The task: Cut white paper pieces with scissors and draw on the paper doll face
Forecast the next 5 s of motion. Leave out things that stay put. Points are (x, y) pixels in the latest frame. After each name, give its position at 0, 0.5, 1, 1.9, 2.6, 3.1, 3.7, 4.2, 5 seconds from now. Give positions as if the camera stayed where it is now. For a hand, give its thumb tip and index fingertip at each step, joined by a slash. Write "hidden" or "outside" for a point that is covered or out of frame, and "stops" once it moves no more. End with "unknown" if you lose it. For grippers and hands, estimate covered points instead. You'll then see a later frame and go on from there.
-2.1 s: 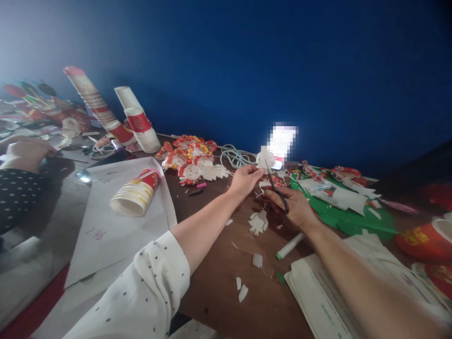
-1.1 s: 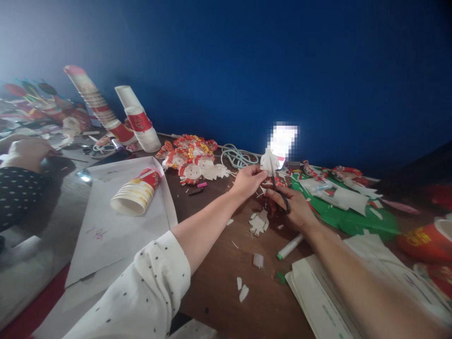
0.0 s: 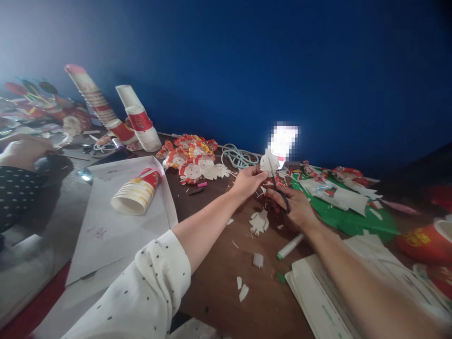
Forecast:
white paper doll cutout: (269, 162) (271, 162) (273, 162) (274, 162) (276, 162) (276, 165) (275, 167) (275, 169) (273, 172)
left hand: (269, 172)/(266, 177) (269, 171)/(265, 177) (270, 171)/(266, 177) (269, 172)/(264, 178) (272, 173)/(266, 177) (270, 176)/(265, 178) (268, 176)/(264, 180) (269, 179)/(263, 182) (269, 181)/(262, 184)

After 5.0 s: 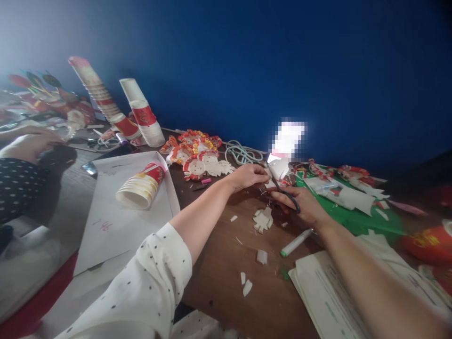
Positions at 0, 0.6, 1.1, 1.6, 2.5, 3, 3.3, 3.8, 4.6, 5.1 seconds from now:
black-handled scissors: (278, 186) (277, 186) (276, 186) (288, 181) (312, 171) (311, 171) (315, 171) (312, 172) (325, 169) (313, 169)
white paper doll cutout: (279, 169) (278, 170) (271, 159) (281, 160) (296, 174) (297, 174) (300, 173) (297, 174) (308, 170) (286, 169)
left hand: (274, 178)/(267, 181) (271, 179)/(266, 182) (268, 169)/(264, 172) (274, 171)/(271, 170) (283, 187)/(282, 185) (284, 185)/(280, 183) (286, 189)/(283, 183) (285, 187)/(279, 186) (257, 164)/(258, 159) (281, 178)/(277, 180)

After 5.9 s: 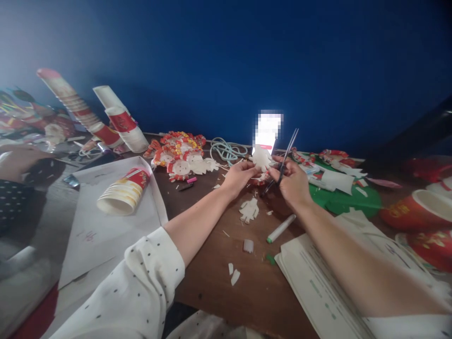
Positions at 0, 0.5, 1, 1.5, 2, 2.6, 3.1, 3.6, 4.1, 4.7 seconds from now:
black-handled scissors: (285, 156) (280, 159) (260, 172) (257, 176) stops
white paper doll cutout: (263, 158) (262, 158) (243, 146) (243, 146) (246, 148) (246, 148) (246, 148) (248, 149) stops
left hand: (261, 167)/(259, 169) (260, 167)/(259, 169) (243, 154)/(243, 158) (244, 155)/(246, 158) (247, 156)/(248, 159) (246, 156)/(247, 159) (245, 156)/(247, 160) (249, 158)/(249, 163) stops
right hand: (267, 168)/(272, 157) (263, 170)/(268, 160) (253, 178)/(250, 175) (249, 183)/(246, 180) stops

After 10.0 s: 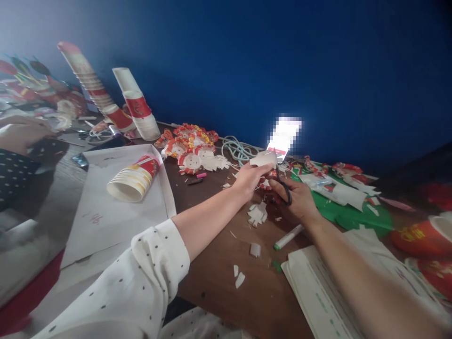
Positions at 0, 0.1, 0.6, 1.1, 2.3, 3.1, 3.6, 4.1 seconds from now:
white paper doll cutout: hidden (264, 159) (265, 161) (265, 161) (279, 169) (275, 171) stops
right hand: (268, 182)/(265, 185) (268, 181)/(265, 183) (269, 182)/(265, 181) (269, 181)/(265, 181) (274, 178)/(281, 196) (271, 182)/(279, 198) (269, 180)/(274, 195) (270, 179)/(274, 197)

